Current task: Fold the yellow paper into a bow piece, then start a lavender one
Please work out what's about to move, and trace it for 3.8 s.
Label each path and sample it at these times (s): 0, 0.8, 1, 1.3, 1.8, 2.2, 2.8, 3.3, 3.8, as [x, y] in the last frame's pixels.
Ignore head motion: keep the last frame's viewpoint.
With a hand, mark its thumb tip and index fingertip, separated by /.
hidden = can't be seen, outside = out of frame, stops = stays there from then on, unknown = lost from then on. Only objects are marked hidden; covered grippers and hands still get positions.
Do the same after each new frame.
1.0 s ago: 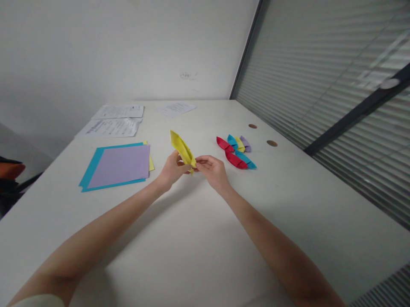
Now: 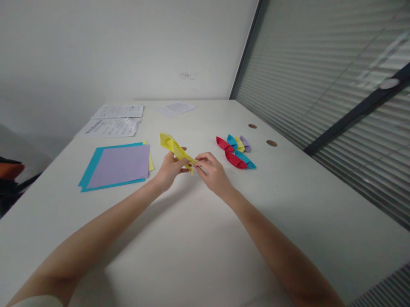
folded yellow paper piece: [176, 149] [182, 147] [184, 148] [184, 149] [185, 148] [182, 149] [178, 146] [182, 149] [190, 150]
left hand: [191, 161]/[186, 149] [191, 159]/[191, 157] [193, 159]/[193, 158] [190, 160]/[193, 158] [191, 160]/[196, 158] [189, 159]/[192, 158] [193, 161]/[192, 158] [196, 165]/[196, 162] [198, 168]/[199, 164]
right hand: [197, 166]/[191, 168] [198, 163]/[196, 165] [198, 164]/[196, 167] [199, 163]/[197, 166] [199, 163]/[195, 165] [197, 165]/[192, 166] [195, 170]/[188, 162] [197, 166]/[193, 164] [197, 162]/[200, 158]

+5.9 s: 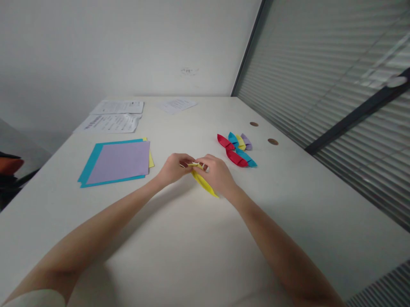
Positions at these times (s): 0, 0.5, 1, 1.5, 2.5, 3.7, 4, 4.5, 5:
folded yellow paper piece: [203, 181] [203, 181] [198, 180] [199, 181] [192, 177] [200, 173] [199, 176] [200, 179] [200, 179]
left hand: [196, 168]/[197, 164] [199, 167]/[202, 163] [198, 164]/[202, 162] [197, 165]/[202, 162] [199, 162]/[202, 162] [185, 174]/[187, 173] [186, 176]/[186, 176] [186, 180]/[188, 180] [186, 179]/[187, 179]
right hand: [195, 166]/[195, 167] [201, 160]/[199, 162] [200, 160]/[197, 162] [201, 161]/[197, 162] [201, 162]/[203, 165] [212, 174]/[215, 167] [213, 185]/[209, 182] stops

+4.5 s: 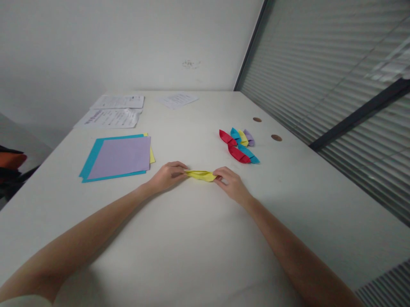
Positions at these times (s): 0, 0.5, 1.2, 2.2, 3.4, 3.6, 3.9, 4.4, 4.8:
left hand: [187, 176]/[189, 176] [187, 176]/[188, 176] [188, 179]/[191, 174] [197, 173]/[196, 180] [199, 172]/[199, 166] [198, 173]/[197, 166] [198, 175]/[201, 167] [194, 173]/[200, 167] [194, 179]/[195, 167]
right hand: [215, 180]/[210, 177] [214, 178]/[210, 178] [213, 177]/[208, 174] [211, 179]/[206, 177] [214, 173]/[213, 168] stops

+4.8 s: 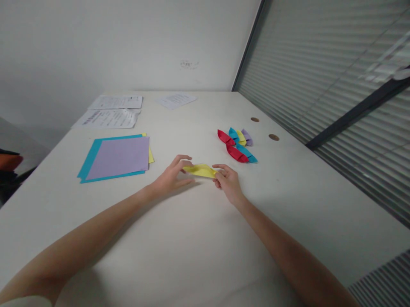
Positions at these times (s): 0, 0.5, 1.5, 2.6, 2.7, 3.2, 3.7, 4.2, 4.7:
left hand: [192, 178]/[194, 166] [188, 173]/[190, 173] [192, 181]/[193, 179] [187, 177]/[188, 177] [186, 176]/[188, 175] [186, 176]/[183, 177] [192, 172]/[186, 173] [191, 172]/[182, 171] [190, 174]/[189, 164]
right hand: [214, 174]/[211, 168] [214, 175]/[210, 173] [204, 180]/[203, 181] [207, 179]/[206, 179] [207, 180]/[207, 179] [210, 179]/[210, 181] [210, 174]/[211, 177] [212, 175]/[215, 176] [213, 170]/[218, 159]

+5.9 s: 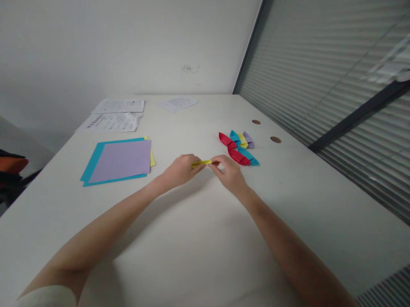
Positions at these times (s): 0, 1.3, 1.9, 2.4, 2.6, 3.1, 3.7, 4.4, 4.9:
folded yellow paper piece: [202, 163] [201, 181] [201, 181] [197, 176] [197, 177] [194, 176] [198, 173] [203, 162] [207, 150]
left hand: [204, 165]/[202, 168] [204, 168]/[213, 164] [211, 161]/[210, 168] [211, 161]/[208, 165] [212, 163]/[208, 166] [212, 163]/[209, 167] [211, 169]/[209, 168] [204, 167]/[205, 157] [198, 152]/[196, 151]
right hand: [210, 165]/[209, 161] [208, 162]/[207, 165] [209, 162]/[207, 164] [211, 160]/[210, 168] [210, 160]/[209, 166] [209, 157]/[208, 164] [211, 156]/[212, 164] [214, 157]/[215, 163] [219, 155]/[217, 149]

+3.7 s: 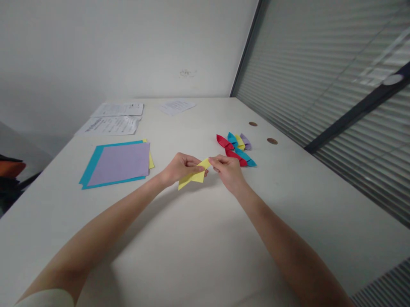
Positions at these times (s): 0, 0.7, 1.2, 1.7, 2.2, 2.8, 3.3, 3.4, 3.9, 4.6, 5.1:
folded yellow paper piece: [195, 175] [201, 164] [204, 153] [205, 159] [205, 159] [204, 156] [201, 169] [200, 170] stops
left hand: [208, 170]/[206, 170] [201, 169]/[202, 159] [195, 154]/[194, 154] [198, 160]/[190, 162] [194, 162]/[188, 164] [193, 154]/[187, 154] [192, 168]/[189, 169] [192, 170]/[189, 170] [195, 177]/[197, 170] [201, 189]/[200, 172] [200, 188]/[197, 171]
right hand: [208, 158]/[209, 165] [211, 159]/[213, 165] [216, 157]/[214, 151] [218, 155]/[218, 157] [220, 155]/[220, 156] [218, 155]/[218, 159] [211, 167]/[212, 172] [211, 168]/[212, 173] [210, 170]/[212, 171] [201, 185]/[199, 172] [202, 185]/[199, 172]

